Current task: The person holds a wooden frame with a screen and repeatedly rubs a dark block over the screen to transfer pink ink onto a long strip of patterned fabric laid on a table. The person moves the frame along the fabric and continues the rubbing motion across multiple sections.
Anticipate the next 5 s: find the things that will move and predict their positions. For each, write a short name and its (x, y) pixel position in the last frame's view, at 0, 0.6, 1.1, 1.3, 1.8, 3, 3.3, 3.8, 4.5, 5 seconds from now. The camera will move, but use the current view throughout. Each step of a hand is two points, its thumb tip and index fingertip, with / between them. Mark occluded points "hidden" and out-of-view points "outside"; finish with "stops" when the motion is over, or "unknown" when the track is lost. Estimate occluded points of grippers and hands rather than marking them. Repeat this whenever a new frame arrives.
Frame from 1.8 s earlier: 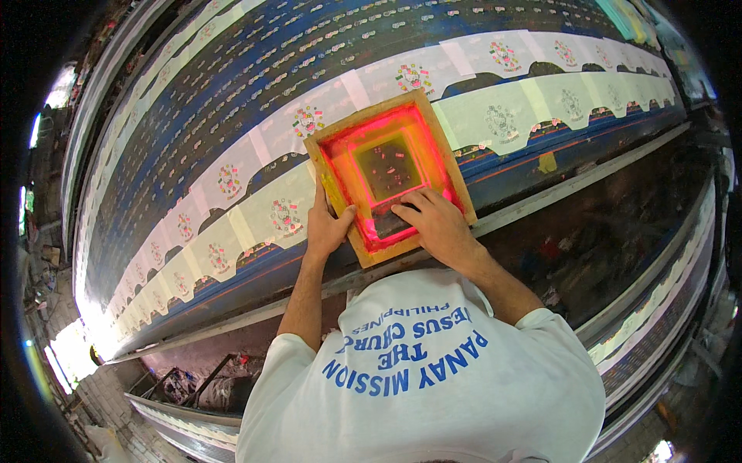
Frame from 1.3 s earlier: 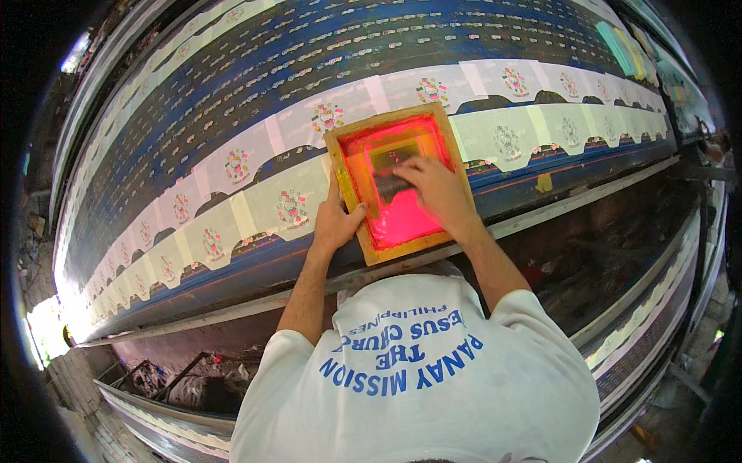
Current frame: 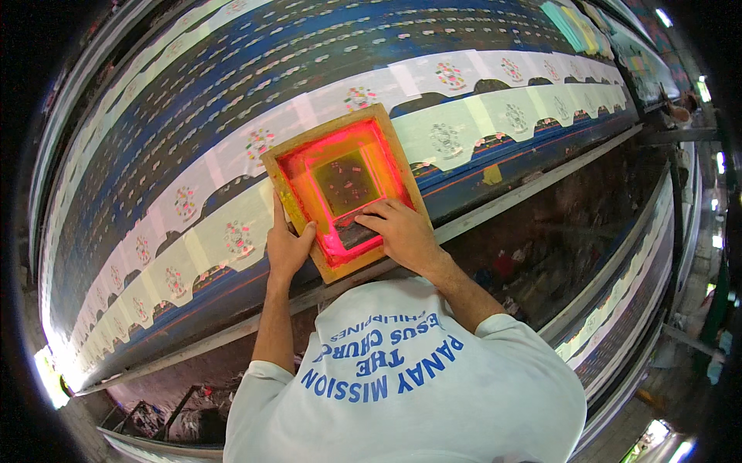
wooden screen printing frame: (347, 191) (433, 154) (429, 157) (431, 155) (433, 156) (458, 145) (500, 130) (498, 132) (502, 130) (508, 132)
dark squeegee block: (362, 229) (454, 186) (455, 189) (442, 148) (453, 181) (480, 175) (520, 157) (523, 158) (521, 150) (506, 107)
left hand: (311, 223)/(272, 189) (402, 180)/(364, 145) (397, 184)/(362, 149) (399, 181)/(367, 145) (405, 181)/(370, 149) (431, 170)/(392, 136) (478, 150)/(445, 116) (478, 150)/(454, 116) (482, 148)/(454, 117) (487, 147)/(452, 118)
right hand: (384, 235)/(361, 217) (470, 192)/(454, 175) (470, 193)/(452, 175) (452, 148)/(441, 140) (466, 180)/(450, 170) (495, 181)/(479, 162) (529, 161)/(519, 146) (533, 162)/(522, 148) (529, 153)/(518, 141) (518, 112)/(506, 101)

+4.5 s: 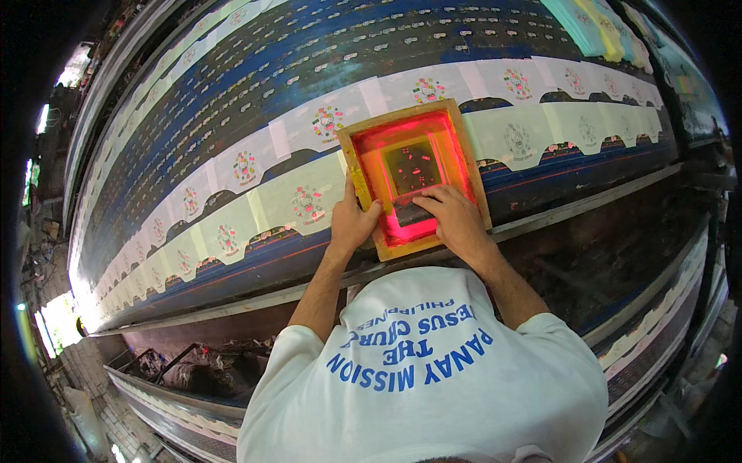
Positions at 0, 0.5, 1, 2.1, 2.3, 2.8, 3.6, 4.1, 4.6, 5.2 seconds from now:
wooden screen printing frame: (414, 177) (419, 180) (418, 177) (501, 153) (504, 153) (507, 153) (511, 155) (539, 144) (573, 140) (568, 140)
dark squeegee block: (419, 210) (416, 150) (429, 212) (520, 187) (522, 187) (518, 162) (523, 180) (555, 175) (590, 169) (581, 131)
left hand: (377, 202)/(346, 166) (385, 200)/(349, 166) (378, 200)/(343, 162) (470, 174)/(444, 135) (475, 173)/(448, 135) (476, 172)/(443, 136) (479, 169)/(443, 135) (512, 162)/(483, 118) (554, 152)/(534, 114) (551, 153)/(531, 116)
right hand: (434, 213)/(417, 198) (434, 155)/(416, 142) (447, 219)/(426, 200) (533, 194)/(521, 177) (533, 189)/(520, 174) (531, 170)/(517, 154) (537, 184)/(522, 168) (567, 182)/(555, 165) (598, 175)/(591, 159) (590, 136)/(581, 125)

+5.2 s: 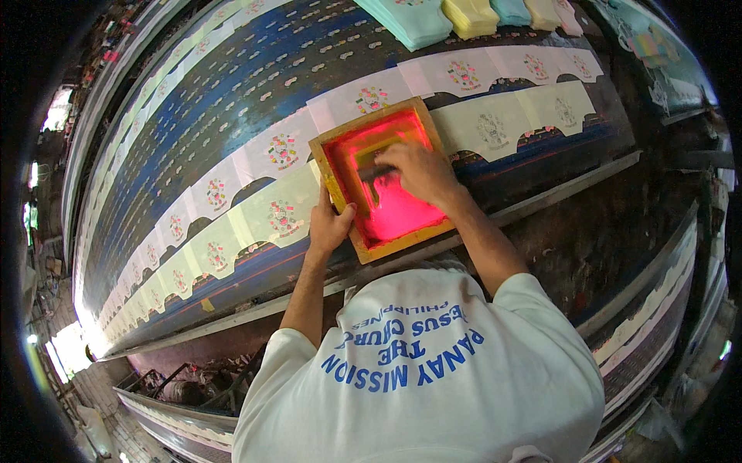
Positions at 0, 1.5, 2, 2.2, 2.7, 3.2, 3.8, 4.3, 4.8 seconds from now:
wooden screen printing frame: (387, 179) (395, 179) (475, 147) (480, 145) (475, 147) (480, 146) (487, 146) (487, 144) (550, 123)
dark squeegee block: (381, 170) (405, 209) (491, 178) (499, 177) (497, 171) (493, 160) (487, 128) (504, 168) (569, 149)
left hand: (353, 206)/(324, 171) (359, 201)/(324, 167) (440, 170)/(405, 131) (448, 167)/(415, 130) (444, 168)/(415, 132) (447, 166)/(416, 129) (456, 164)/(421, 128) (454, 164)/(419, 128) (528, 140)/(499, 101)
right hand: (400, 172)/(383, 162) (427, 211)/(402, 196) (504, 184)/(490, 166) (511, 183)/(498, 165) (510, 169)/(493, 156) (506, 163)/(490, 149) (502, 134)/(485, 122) (521, 173)/(502, 157) (578, 155)/(569, 139)

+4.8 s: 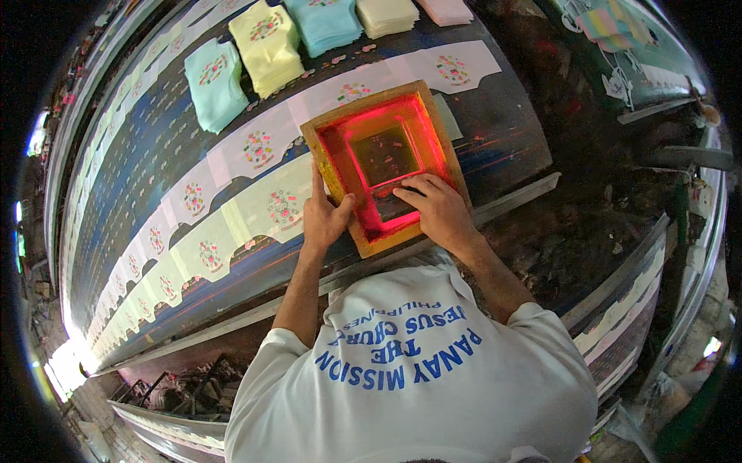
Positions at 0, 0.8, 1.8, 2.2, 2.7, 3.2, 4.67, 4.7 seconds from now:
wooden screen printing frame: (386, 166) (388, 165) (403, 159) (402, 159) (423, 139) (578, 185) (660, 202) (662, 204)
dark squeegee block: (399, 204) (391, 171) (402, 143) (427, 186) (455, 170) (585, 216) (657, 207) (659, 208)
left hand: (348, 198)/(308, 160) (352, 193)/(318, 159) (368, 187)/(329, 153) (375, 189)/(331, 154) (390, 171)/(340, 131) (553, 190)/(536, 133) (657, 179)/(663, 175) (659, 180)/(666, 177)
right hand: (416, 208)/(398, 190) (405, 172)/(389, 161) (414, 149)/(396, 134) (447, 194)/(426, 174) (462, 179)/(466, 155) (583, 229)/(596, 213) (652, 217)/(658, 218) (654, 217)/(660, 219)

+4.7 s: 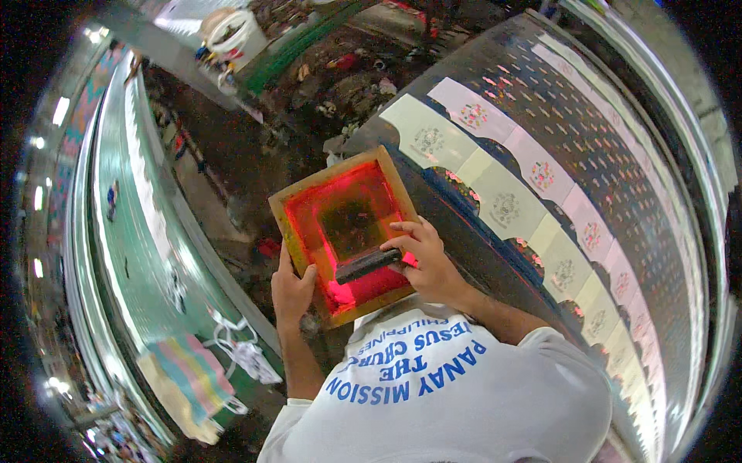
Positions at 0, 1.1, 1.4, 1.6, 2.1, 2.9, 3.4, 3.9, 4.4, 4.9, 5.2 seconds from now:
wooden screen printing frame: (348, 235) (424, 144) (422, 144) (421, 145) (392, 110) (425, 148) (427, 155) (427, 156) (427, 153) (430, 154) (432, 158)
dark squeegee block: (369, 265) (408, 164) (404, 169) (405, 168) (363, 128) (405, 171) (410, 163) (409, 170) (440, 134) (454, 126) (415, 161)
left hand: (314, 265)/(289, 234) (390, 133)/(405, 102) (389, 136)/(404, 106) (389, 135)/(405, 105) (351, 103)/(364, 83) (392, 136)/(406, 107) (395, 137)/(409, 108) stops
right hand: (395, 270)/(388, 251) (412, 184)/(426, 168) (407, 190)/(422, 171) (406, 188)/(422, 169) (373, 151)/(382, 130) (410, 194)/(423, 174) (415, 179)/(417, 159) (415, 183)/(417, 163) (441, 146)/(444, 133) (457, 136)/(458, 128) (418, 171)/(423, 153)

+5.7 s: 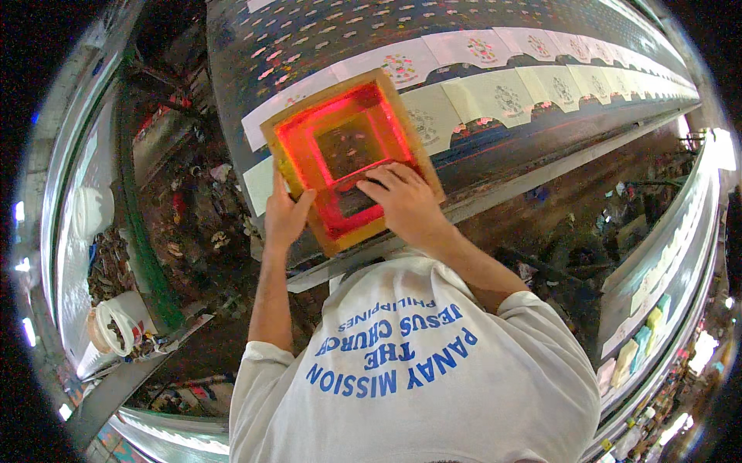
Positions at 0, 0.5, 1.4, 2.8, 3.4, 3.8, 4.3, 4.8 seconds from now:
wooden screen printing frame: (351, 160) (413, 143) (405, 144) (468, 118) (488, 118) (489, 116) (495, 115) (498, 117)
dark squeegee block: (365, 198) (428, 171) (406, 123) (487, 149) (519, 144) (497, 91) (515, 137) (511, 119)
left hand: (311, 191)/(274, 155) (375, 166)/(345, 134) (371, 168)/(342, 135) (436, 140)/(401, 99) (465, 133)/(439, 106) (462, 131)/(437, 102) (470, 131)/(434, 102) (474, 133)/(437, 102)
right hand: (386, 201)/(362, 183) (448, 177)/(429, 159) (423, 130)/(407, 117) (505, 157)/(488, 136) (528, 150)/(518, 132) (505, 94)/(495, 88) (527, 135)/(512, 126) (525, 122)/(509, 110)

